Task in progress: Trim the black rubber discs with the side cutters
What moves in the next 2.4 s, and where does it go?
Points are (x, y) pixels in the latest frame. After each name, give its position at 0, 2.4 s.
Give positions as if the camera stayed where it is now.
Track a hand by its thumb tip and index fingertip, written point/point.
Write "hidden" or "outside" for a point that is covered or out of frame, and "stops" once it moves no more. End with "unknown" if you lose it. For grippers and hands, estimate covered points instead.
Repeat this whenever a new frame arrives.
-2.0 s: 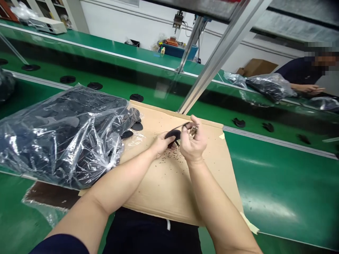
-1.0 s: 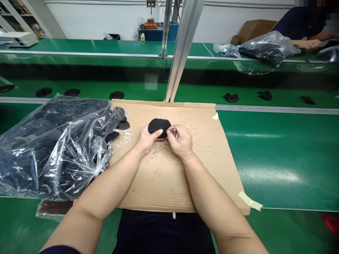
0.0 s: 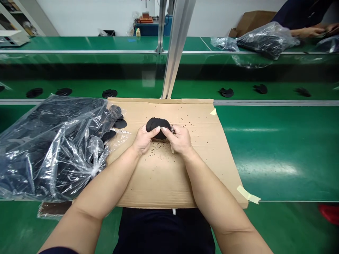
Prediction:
side cutters with cream handles: (173, 133) (122, 117)
curved ribbed black piece: (153, 126) (140, 94)
black rubber disc: (163, 128) (142, 94)
right hand: (162, 128)/(169, 137) (127, 117)/(129, 118)

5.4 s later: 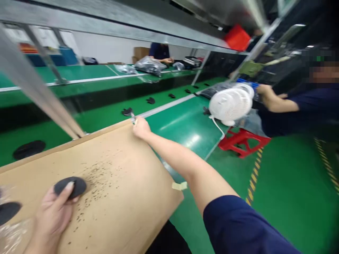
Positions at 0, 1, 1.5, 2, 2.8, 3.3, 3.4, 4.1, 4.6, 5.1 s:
side cutters with cream handles: (133, 119) (105, 143) (93, 182) (92, 184) (87, 182) (87, 179) (88, 179) (104, 163) (84, 192) (82, 197)
black rubber disc: hidden (60, 199) (61, 227) (64, 216) (57, 210) (59, 208) (58, 208) hidden hidden hidden
curved ribbed black piece: (127, 112) (85, 154) (68, 212) (67, 196) (55, 189) (55, 188) (53, 188) (83, 174) (64, 192) (54, 206)
right hand: (134, 126)/(136, 123) (94, 146)/(94, 141) (73, 199)/(78, 186) (73, 196)/(80, 181) (85, 185)/(82, 177) (92, 181)/(82, 176) (91, 181)/(82, 177) (90, 171)/(96, 166) (71, 199)/(72, 193) (78, 202)/(75, 194)

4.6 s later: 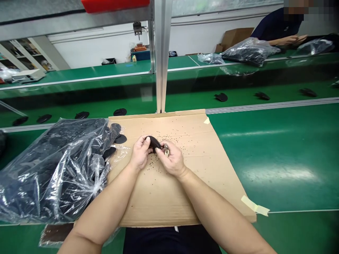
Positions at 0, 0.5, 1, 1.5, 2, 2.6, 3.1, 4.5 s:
side cutters with cream handles: (166, 150) (158, 154) (158, 157) (159, 155) (148, 146) (170, 140) (166, 142) (163, 147)
black rubber disc: hidden hidden hidden hidden (146, 149) (161, 138) (157, 141) (152, 141)
curved ribbed black piece: (154, 143) (145, 149) (147, 152) (146, 148) (140, 132) (146, 136) (149, 140) (152, 143)
left hand: (150, 138)/(150, 137) (150, 140)/(152, 137) (152, 143)/(154, 140) (150, 140)/(152, 138) (139, 131)/(136, 132) (148, 138)/(144, 134) (155, 142)/(152, 135) (151, 140)/(152, 140)
right hand: (158, 149)/(159, 146) (156, 156)/(154, 150) (158, 159)/(156, 158) (158, 157)/(157, 158) (147, 150)/(146, 142) (161, 139)/(163, 137) (156, 140)/(160, 140) (155, 146)/(152, 144)

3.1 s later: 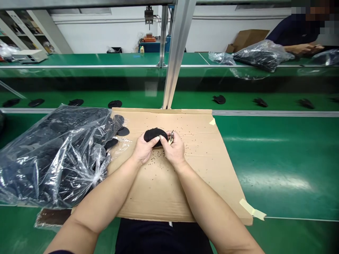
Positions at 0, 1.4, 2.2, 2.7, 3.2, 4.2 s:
side cutters with cream handles: (171, 139) (168, 144) (152, 106) (169, 113) (206, 104) (185, 139)
black rubber disc: (160, 137) (156, 137) (151, 102) (147, 104) stops
curved ribbed black piece: (152, 135) (155, 138) (151, 102) (145, 104) stops
curved ribbed black piece: (219, 99) (219, 99) (219, 99) (219, 99) (210, 98) (148, 132)
left hand: (160, 138)/(157, 131) (156, 135)/(156, 135) (145, 125)/(146, 127) (148, 129)/(150, 130) (153, 129)/(154, 131) (152, 134)/(151, 129)
right hand: (161, 136)/(165, 136) (160, 141)/(157, 139) (149, 108)/(150, 109) (168, 113)/(169, 114) (206, 106)/(206, 104) (176, 135)/(180, 129)

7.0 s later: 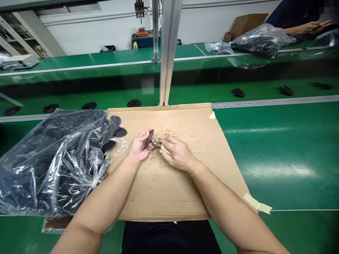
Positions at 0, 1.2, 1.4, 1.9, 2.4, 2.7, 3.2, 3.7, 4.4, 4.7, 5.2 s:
side cutters with cream handles: (159, 145) (179, 131) (182, 134) (160, 128) (133, 120) (177, 137) (172, 140) (174, 138) (173, 138) (174, 138) (169, 144)
curved ribbed black piece: (148, 139) (143, 138) (152, 133) (158, 136) (164, 139) (162, 131) (156, 134) (156, 136) (156, 138) (157, 137) (159, 136)
black rubber disc: (109, 146) (109, 146) (109, 146) (116, 137) (125, 126) (173, 129) (162, 135) (164, 136) (166, 138) (166, 139) (160, 135)
right hand: (161, 149)/(157, 141) (179, 131)/(172, 129) (183, 129)/(176, 130) (120, 146)/(111, 147) (126, 125)/(124, 121) (171, 135)/(169, 132) (166, 140)/(163, 133) (166, 137)/(167, 134) (162, 140)/(164, 139) (162, 138)/(165, 139) (163, 141)/(160, 138)

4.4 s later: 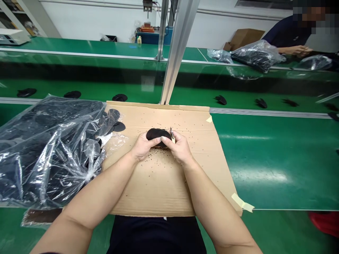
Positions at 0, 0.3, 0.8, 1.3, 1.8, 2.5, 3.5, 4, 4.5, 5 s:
side cutters with cream handles: (173, 136) (173, 136) (169, 142) (167, 141) (149, 85) (210, 99) (174, 135) (117, 124) (142, 109) (174, 146)
curved ribbed black piece: (154, 135) (154, 135) (157, 134) (156, 130) (155, 86) (145, 99) stops
black rubber disc: (164, 137) (164, 137) (158, 133) (158, 130) (155, 85) (147, 99) stops
curved ribbed black piece: (220, 100) (220, 100) (220, 100) (220, 100) (220, 100) (213, 96) (151, 133) (146, 133) (142, 134) (142, 130)
black rubber disc: (119, 127) (119, 127) (119, 127) (119, 127) (119, 127) (119, 127) (119, 127) (118, 128) (133, 113) (168, 132)
left hand: (162, 138)/(162, 132) (162, 137)/(160, 131) (158, 133)/(158, 130) (157, 130)/(155, 125) (150, 124)/(150, 123) (156, 130)/(156, 126) (155, 129)/(160, 129) unknown
right hand: (162, 137)/(163, 137) (162, 136)/(164, 137) (163, 139)/(160, 136) (158, 139)/(159, 131) (149, 92)/(149, 88) (208, 104)/(209, 102) (167, 139)/(159, 133) (121, 127)/(121, 126) (136, 114)/(140, 116) (171, 135)/(171, 137)

